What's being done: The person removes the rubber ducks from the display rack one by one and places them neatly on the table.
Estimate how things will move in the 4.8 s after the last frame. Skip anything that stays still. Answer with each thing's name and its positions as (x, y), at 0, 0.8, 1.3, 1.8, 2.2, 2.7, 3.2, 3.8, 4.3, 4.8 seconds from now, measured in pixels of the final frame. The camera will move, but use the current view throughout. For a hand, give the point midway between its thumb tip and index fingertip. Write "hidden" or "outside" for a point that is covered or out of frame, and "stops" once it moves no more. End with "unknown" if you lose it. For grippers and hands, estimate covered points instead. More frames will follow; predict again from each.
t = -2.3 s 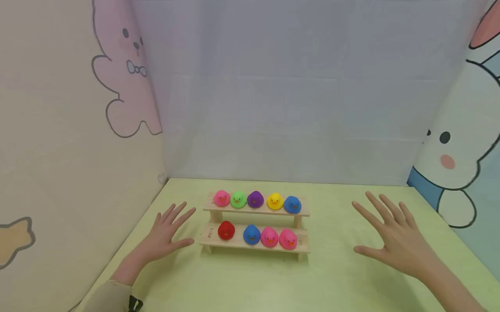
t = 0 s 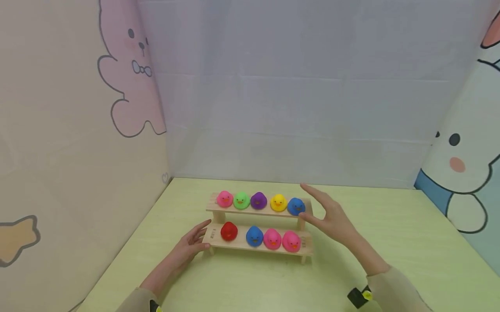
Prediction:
blue rubber duck: (296, 206) (296, 206) (296, 206) (308, 199) (319, 195) (322, 204) (321, 216) stops
right hand: (300, 202) (296, 205) (297, 205) (309, 198) (319, 195) (322, 203) (320, 214) stops

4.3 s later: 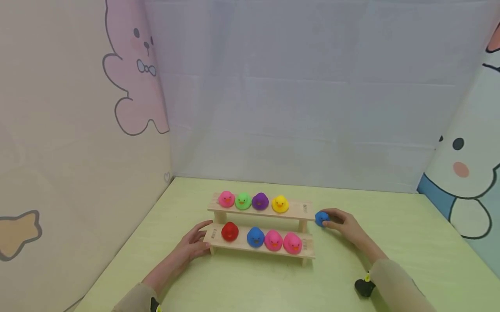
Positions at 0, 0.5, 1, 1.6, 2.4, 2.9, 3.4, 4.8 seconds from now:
right hand: (321, 216) (322, 217) (321, 217) (320, 216) (311, 186) (287, 189) (280, 199) (277, 204)

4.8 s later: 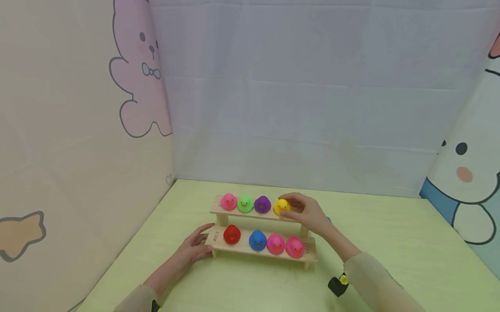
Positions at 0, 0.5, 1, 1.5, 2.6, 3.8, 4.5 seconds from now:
yellow rubber duck: (281, 207) (281, 207) (285, 204) (302, 201) (337, 205) (346, 227) (345, 226)
right hand: (279, 207) (279, 206) (284, 203) (302, 200) (336, 205) (345, 224) (345, 224)

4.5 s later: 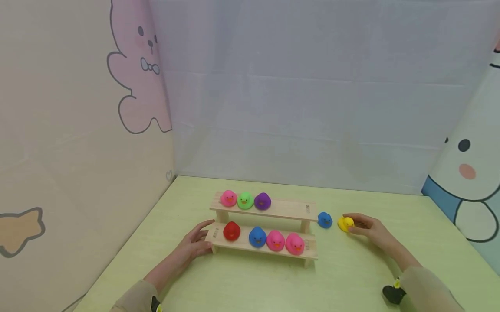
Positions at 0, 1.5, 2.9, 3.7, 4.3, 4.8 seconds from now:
right hand: (345, 221) (346, 220) (330, 195) (290, 183) (268, 189) (260, 196)

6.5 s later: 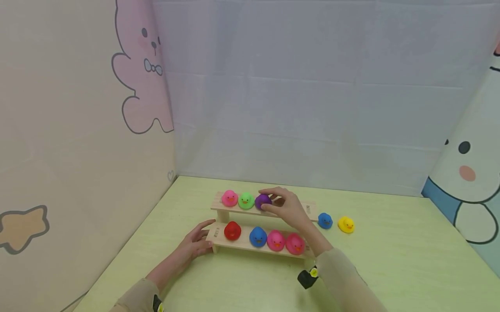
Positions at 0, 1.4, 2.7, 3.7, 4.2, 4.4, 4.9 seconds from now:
purple rubber duck: (263, 202) (276, 200) (346, 201) (368, 223) (369, 228) stops
right hand: (260, 200) (276, 198) (346, 200) (369, 221) (371, 226) (373, 226) (375, 226)

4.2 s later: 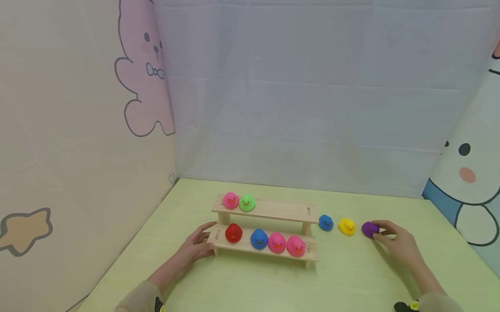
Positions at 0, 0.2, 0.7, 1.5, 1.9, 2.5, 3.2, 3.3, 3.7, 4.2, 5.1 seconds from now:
right hand: (372, 227) (373, 228) (376, 227) (377, 227) (377, 228) (377, 226) (376, 226) (377, 226) (372, 219) (344, 192) (275, 182)

